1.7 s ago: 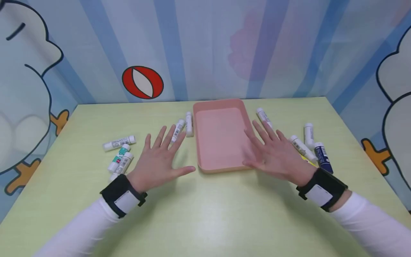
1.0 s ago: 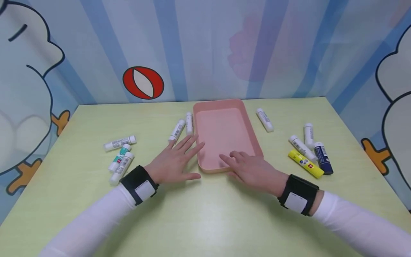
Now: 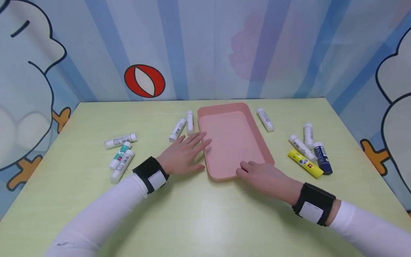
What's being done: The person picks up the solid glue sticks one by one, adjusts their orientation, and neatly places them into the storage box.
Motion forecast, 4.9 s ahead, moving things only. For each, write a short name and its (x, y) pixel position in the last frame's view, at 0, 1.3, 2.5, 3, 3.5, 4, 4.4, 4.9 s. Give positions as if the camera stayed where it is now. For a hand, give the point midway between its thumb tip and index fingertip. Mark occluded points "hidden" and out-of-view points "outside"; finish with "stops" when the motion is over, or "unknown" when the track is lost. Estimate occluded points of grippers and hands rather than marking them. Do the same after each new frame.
pink plastic tray: (234, 140) (244, 155) (231, 160) (229, 160) (222, 160) (218, 160) stops
left hand: (208, 152) (206, 156) (188, 173) (189, 183) unknown
right hand: (242, 172) (273, 186) (272, 169) (268, 162) (263, 154) (257, 152) (260, 146) (270, 134)

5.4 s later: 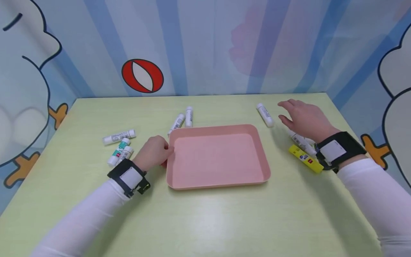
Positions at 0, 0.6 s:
right hand: (273, 114) (262, 104)

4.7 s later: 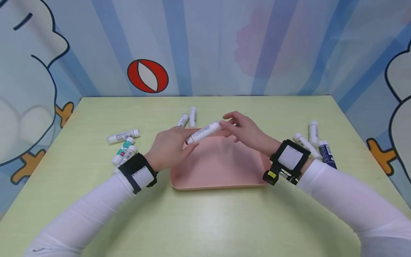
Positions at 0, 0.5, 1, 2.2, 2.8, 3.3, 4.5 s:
white glue stick: (204, 133) (206, 131) (208, 133) (189, 153) (182, 157) stops
left hand: (200, 138) (202, 137) (202, 138) (176, 151) stops
right hand: (219, 124) (213, 123) (214, 124) (193, 137) (181, 143) (180, 144) (218, 126)

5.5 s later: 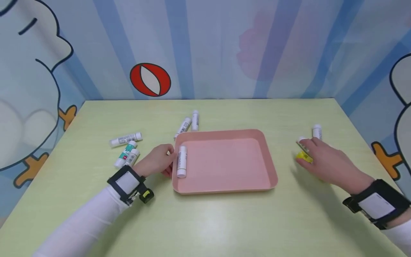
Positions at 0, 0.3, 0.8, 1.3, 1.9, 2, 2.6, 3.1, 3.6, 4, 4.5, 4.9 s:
yellow glue stick: (306, 158) (306, 158) (311, 164) (308, 164) (302, 155) (297, 151) (254, 140) (229, 143) (219, 148) (218, 150) (208, 137) (210, 132)

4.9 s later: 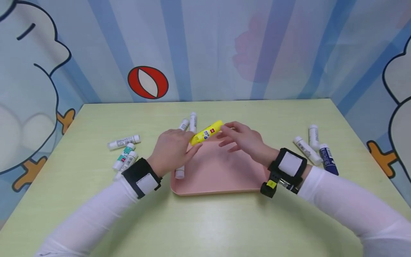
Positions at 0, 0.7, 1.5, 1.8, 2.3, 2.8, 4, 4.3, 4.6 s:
yellow glue stick: (207, 133) (213, 138) (218, 144) (208, 150) (196, 157) (192, 162) stops
left hand: (198, 143) (208, 142) (175, 146) (178, 152) (180, 155) stops
right hand: (219, 128) (218, 130) (220, 131) (209, 136) (196, 143) (186, 147) (185, 148) (195, 140) (210, 131)

